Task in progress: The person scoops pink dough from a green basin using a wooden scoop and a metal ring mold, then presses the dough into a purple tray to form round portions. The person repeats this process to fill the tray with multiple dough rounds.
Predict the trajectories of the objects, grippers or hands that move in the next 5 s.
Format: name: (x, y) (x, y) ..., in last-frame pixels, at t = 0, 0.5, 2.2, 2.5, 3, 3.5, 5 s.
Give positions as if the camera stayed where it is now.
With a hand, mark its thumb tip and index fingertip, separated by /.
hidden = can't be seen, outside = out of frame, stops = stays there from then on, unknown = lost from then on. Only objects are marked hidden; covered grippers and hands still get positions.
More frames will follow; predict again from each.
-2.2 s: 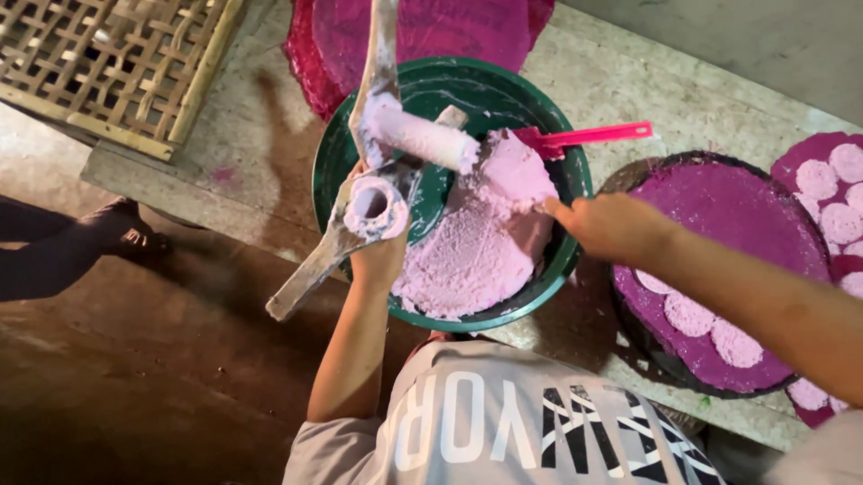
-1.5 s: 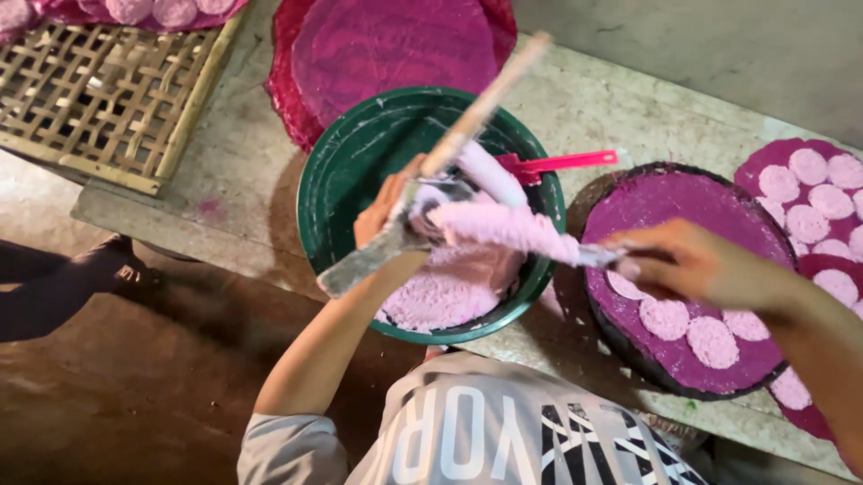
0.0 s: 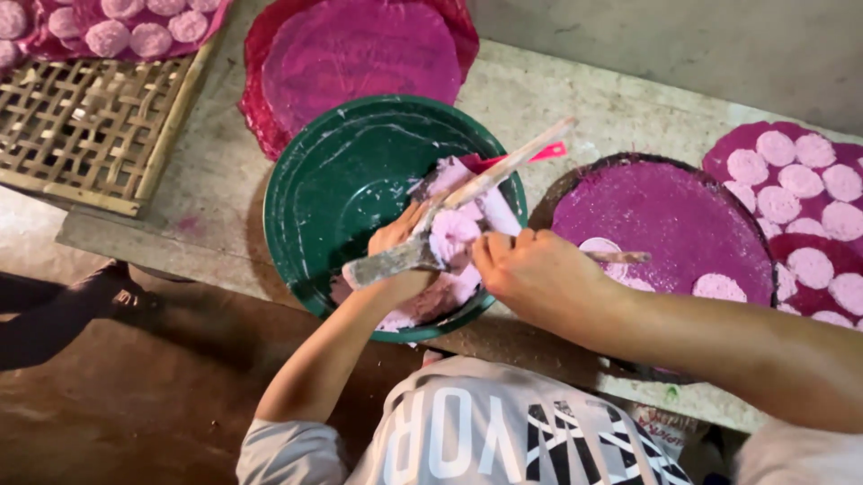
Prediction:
wooden dough press with brass barrel: (434, 232) (415, 205) (504, 233) (616, 304) (629, 328) (669, 292) (711, 270)
wooden-handled dough scoop: (587, 256) (592, 228) hidden hidden (471, 251) stops
thin ring mold: (601, 259) (601, 259) (601, 259) (601, 259) (601, 259) (601, 259) (579, 257)
left hand: (456, 246)/(447, 186) (429, 215)/(409, 153) (473, 291)/(485, 264) (548, 332)/(567, 289) (633, 363)/(655, 326) (562, 178)/(641, 167) (560, 273)/(567, 231)
right hand: (507, 267)/(500, 251) (560, 245)/(527, 220) (588, 222)/(571, 162) (731, 316)/(724, 227) (685, 372)/(692, 304) (746, 303)/(673, 328) (770, 330)/(680, 288)

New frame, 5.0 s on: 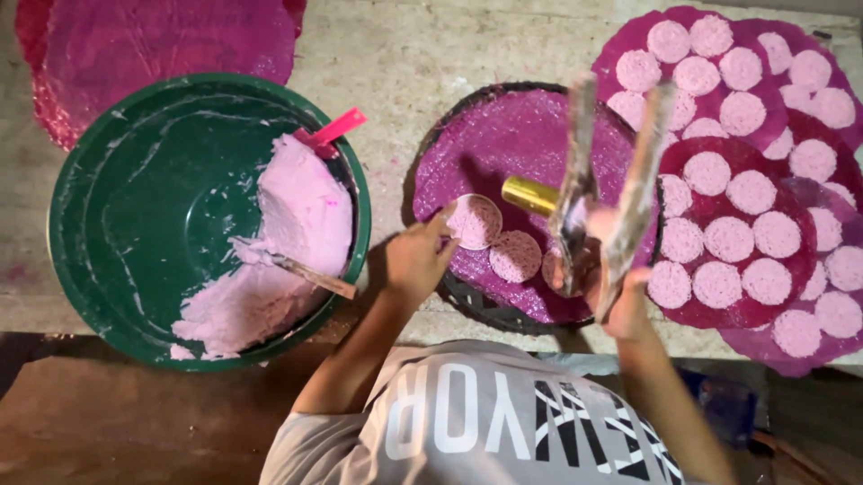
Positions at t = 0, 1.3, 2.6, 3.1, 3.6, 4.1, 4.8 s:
wooden dough press with brass barrel: (593, 216) (647, 247) (643, 252) (650, 248) (652, 250) (636, 248) (525, 201)
thin ring mold: (473, 221) (480, 220) (500, 213) (500, 213) (500, 213) (503, 223) (495, 226)
round black tray with purple liner: (533, 206) (533, 206) (538, 206) (554, 200) (557, 180) (548, 178) (548, 178)
left hand: (458, 241)/(454, 196) (487, 253)/(500, 214) (436, 168)/(424, 137) (463, 258)/(437, 217) (480, 252)/(435, 213) (504, 261)/(505, 233) (412, 129)/(437, 136)
right hand: (649, 273)/(571, 237) (675, 326)/(610, 280) (670, 329)/(604, 283) (675, 323)/(608, 279) (677, 326)/(612, 278) (672, 316)/(603, 281) (573, 211)/(581, 263)

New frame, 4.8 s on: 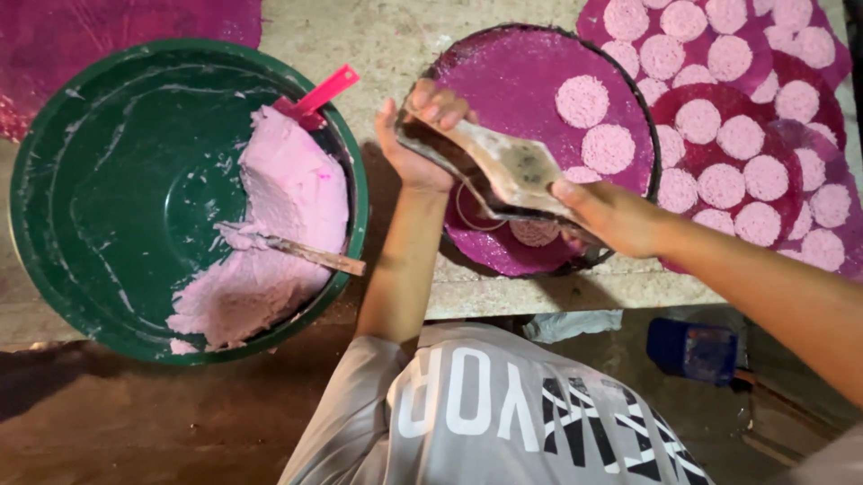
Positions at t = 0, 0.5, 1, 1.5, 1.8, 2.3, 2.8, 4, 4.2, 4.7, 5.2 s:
wooden dough press with brass barrel: (512, 175) (514, 168) (504, 175) (508, 164) (495, 169) (576, 167) (634, 202) (648, 202) (637, 206) (638, 206) (626, 200)
thin ring mold: (483, 202) (483, 202) (483, 202) (483, 202) (483, 202) (481, 199) (484, 197) (486, 181) (469, 205) stops
round black tray with purple liner: (535, 150) (535, 150) (535, 150) (535, 150) (535, 150) (535, 150) (535, 150) (535, 150) (535, 150) (515, 163) (492, 183)
left hand: (387, 102)/(415, 109) (412, 109)/(430, 110) (402, 109)/(424, 116) (402, 95)/(424, 103) (405, 116)/(437, 112) (480, 235)/(456, 154) (488, 232)/(466, 150) (474, 230)/(476, 207) (456, 225)/(441, 194) (425, 223)/(425, 199) (445, 263)/(414, 214)
right hand: (563, 183)/(571, 237) (556, 181)/(577, 219) (548, 189)/(559, 233) (549, 174)/(562, 210) (544, 190)/(543, 202) (618, 220)/(569, 212) (659, 259)/(600, 245) (674, 266)/(617, 239) (665, 277)/(602, 255) (665, 272)/(601, 254) (642, 277)/(591, 256)

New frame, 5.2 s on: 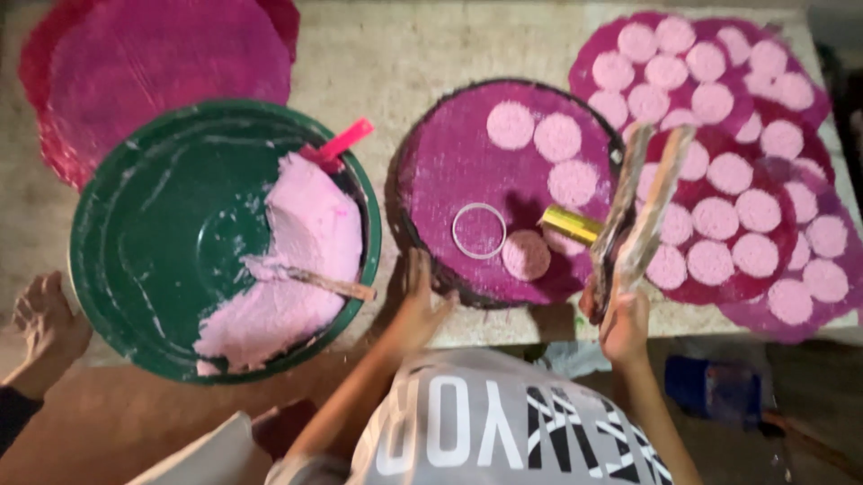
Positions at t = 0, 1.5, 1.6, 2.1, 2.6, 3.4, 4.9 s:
wooden dough press with brass barrel: (620, 232) (469, 281) (454, 256) (346, 248) (93, 296) (132, 283) (431, 208)
wooden-handled dough scoop: (318, 279) (318, 279) (318, 279) (318, 276) (317, 274) (348, 273) (574, 244)
left hand: (456, 294)/(428, 249) (428, 313)/(444, 297) (431, 303)/(439, 272) (356, 290)/(341, 259) (159, 315)/(131, 305) (186, 287)/(127, 259) (443, 229)/(439, 189)
right hand: (640, 301)/(593, 286) (569, 217)/(566, 214) (549, 208)/(539, 192) (454, 252)/(392, 257) (329, 311)/(312, 281) (355, 287)/(336, 284) (528, 276)/(525, 256)

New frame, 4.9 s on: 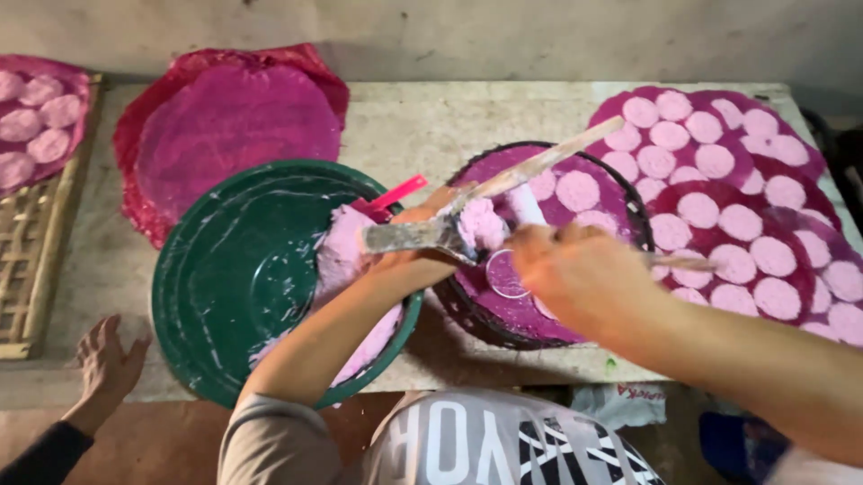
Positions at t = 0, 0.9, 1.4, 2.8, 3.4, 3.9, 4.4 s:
wooden dough press with brass barrel: (465, 216) (463, 173) (482, 208) (459, 171) (455, 178) (349, 184) (575, 287)
wooden-handled dough scoop: (593, 253) (540, 221) (561, 242) (509, 252) (543, 234) (392, 300) (346, 275)
left hand: (477, 233)/(472, 200) (467, 182)/(421, 115) (465, 211)/(463, 163) (468, 194)/(443, 143) (460, 196)/(416, 131) (373, 249)/(369, 219) (533, 343)/(542, 305)
right hand: (555, 264)/(552, 248) (554, 261)/(546, 231) (575, 252)/(564, 236) (538, 286)/(532, 253) (553, 274)/(549, 249) (434, 307)/(409, 274) (684, 227)/(613, 174)

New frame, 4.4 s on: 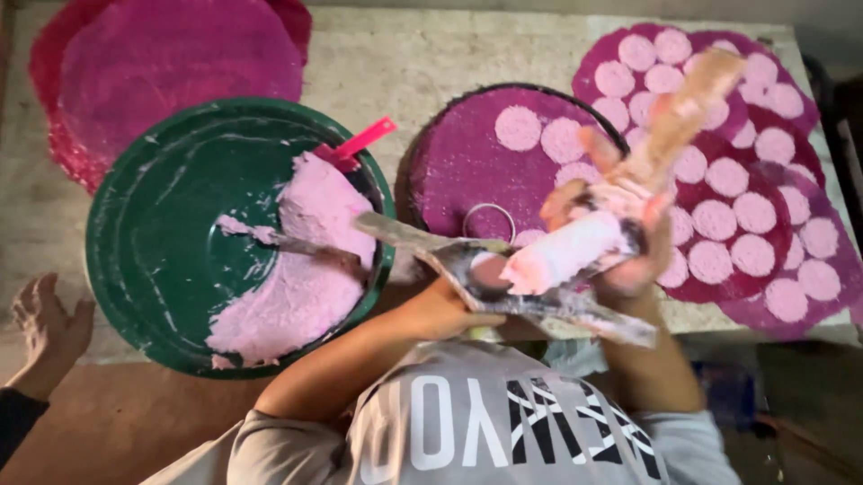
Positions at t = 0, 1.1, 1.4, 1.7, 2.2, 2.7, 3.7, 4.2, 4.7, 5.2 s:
wooden dough press with brass barrel: (553, 263) (577, 223) (553, 265) (576, 243) (554, 250) (557, 232) (522, 215) (534, 206) (515, 217) (651, 221)
left hand: (503, 317)/(515, 277) (537, 262)/(564, 185) (414, 194)/(491, 137) (447, 190)/(494, 140) (428, 187)/(494, 137) (454, 185)/(464, 161) (422, 151)/(440, 152) (434, 145)/(453, 143) (429, 144)/(461, 137) (495, 267)/(490, 189)
right hand: (681, 206)/(608, 139) (681, 244)/(585, 267) (631, 251)/(589, 290) (688, 247)/(613, 279) (652, 258)/(581, 296) (632, 223)/(608, 263) (572, 229)/(578, 271) (583, 215)/(589, 262) (573, 235)/(551, 260) (690, 285)/(624, 249)

